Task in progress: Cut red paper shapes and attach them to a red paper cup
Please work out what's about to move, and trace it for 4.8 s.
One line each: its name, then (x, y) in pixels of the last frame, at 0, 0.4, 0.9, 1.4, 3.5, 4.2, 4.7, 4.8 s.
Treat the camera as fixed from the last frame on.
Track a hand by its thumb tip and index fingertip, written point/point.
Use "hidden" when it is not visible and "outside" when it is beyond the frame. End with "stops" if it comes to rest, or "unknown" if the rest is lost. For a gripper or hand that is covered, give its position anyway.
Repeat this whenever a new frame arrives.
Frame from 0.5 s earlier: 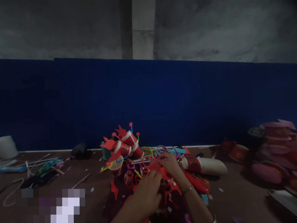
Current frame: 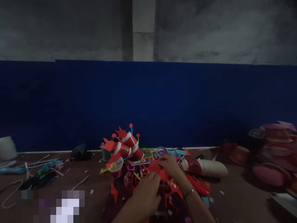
red paper cup with red cutouts and straws: (159, 177) (160, 177) (161, 178) (160, 180) (155, 190) stops
thin roll of white tape: (161, 151) (161, 151) (161, 151) (161, 151) hidden (153, 159) (154, 161) (154, 161)
left hand: (156, 197)/(163, 188) (156, 197)/(162, 187) (156, 197)/(162, 189) (153, 193)/(159, 189) (139, 175)/(142, 173) (147, 167)/(147, 153) (148, 167)/(151, 156) (147, 167)/(151, 158)

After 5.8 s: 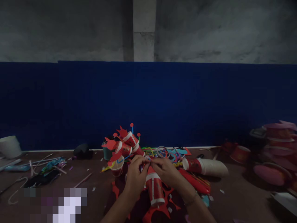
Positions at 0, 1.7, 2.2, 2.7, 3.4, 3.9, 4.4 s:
thin roll of white tape: (151, 161) hidden (174, 170) (174, 170) hidden hidden hidden
left hand: (148, 163)/(150, 164) (142, 155)/(144, 158) (132, 149)/(131, 142) (133, 150)/(133, 146) (141, 159)/(140, 161) (141, 161)/(141, 163) (143, 161)/(141, 164)
right hand: (153, 164)/(157, 172) (146, 160)/(150, 165) unknown

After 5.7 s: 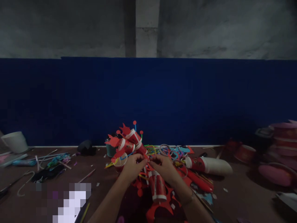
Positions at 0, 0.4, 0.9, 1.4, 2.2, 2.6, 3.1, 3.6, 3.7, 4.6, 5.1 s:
red paper cup with red cutouts and straws: (157, 186) (157, 186) (157, 186) (157, 186) (157, 189) (159, 194) (159, 194) (159, 194) (159, 194) (159, 195) (157, 180)
left hand: (148, 158)/(146, 165) (147, 159)/(146, 165) (147, 160)/(147, 166) (147, 160)/(147, 164) (141, 158)/(142, 162) (146, 160)/(145, 164) (148, 161)/(146, 165) (151, 163)/(148, 164) (151, 163)/(148, 165) (152, 164)/(149, 167) (137, 148)/(146, 155)
right hand: (150, 161)/(149, 163) (151, 160)/(151, 168) (151, 162)/(150, 168) (155, 162)/(154, 166) (156, 165)/(156, 167) (154, 165)/(157, 166) (154, 165)/(157, 165) (155, 164)/(157, 165) (155, 164)/(157, 165) (154, 166)/(156, 167) (160, 157)/(161, 159)

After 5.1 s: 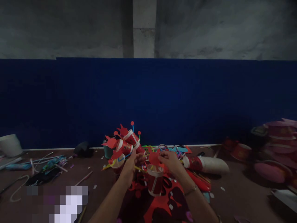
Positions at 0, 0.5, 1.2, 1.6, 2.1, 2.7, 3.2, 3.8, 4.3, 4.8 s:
red paper cup with red cutouts and straws: (155, 180) (154, 178) (150, 172) (148, 173) (148, 173) (150, 178) (148, 174) (136, 180) (124, 208) hidden
left hand: (135, 149)/(144, 155) (157, 170)/(151, 158) (153, 163)/(146, 152) (139, 152)/(146, 156) (144, 157)/(146, 156) (149, 162)/(151, 162) (142, 157)/(143, 160) (136, 158)/(135, 157) (124, 175)/(123, 175) unknown
right hand: (158, 157)/(159, 159) (156, 155)/(153, 152) (157, 151)/(158, 157) (157, 154)/(159, 160) (158, 157)/(161, 161) (156, 164)/(158, 165) (156, 155)/(158, 162) (156, 158)/(152, 158) (141, 193)/(140, 197) (154, 172)/(154, 180)

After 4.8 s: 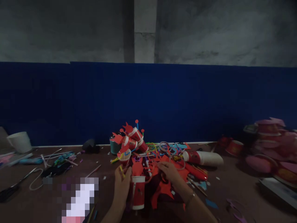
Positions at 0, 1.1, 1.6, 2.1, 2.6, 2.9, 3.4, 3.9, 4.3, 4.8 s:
thin roll of white tape: (178, 163) (160, 155) (154, 155) (153, 155) (154, 157) (158, 158) (165, 161) (172, 163) stops
right hand: (158, 164)/(158, 171) (163, 158)/(161, 159) (155, 154)/(152, 155) (155, 155)/(152, 156) (155, 154)/(157, 159) (165, 157)/(163, 160) (156, 150)/(156, 155) (152, 159)/(151, 163) (155, 163)/(151, 163) (154, 164)/(150, 164)

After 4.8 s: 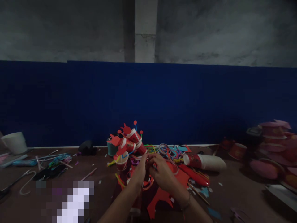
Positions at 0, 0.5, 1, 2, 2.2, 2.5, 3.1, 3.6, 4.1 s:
right hand: (152, 168)/(148, 168) (153, 168)/(149, 168) (155, 168)/(150, 167) (153, 157)/(152, 161) (153, 155)/(153, 160) (154, 155)/(154, 159) (154, 158)/(151, 162) (161, 154)/(160, 159) (154, 160)/(153, 162)

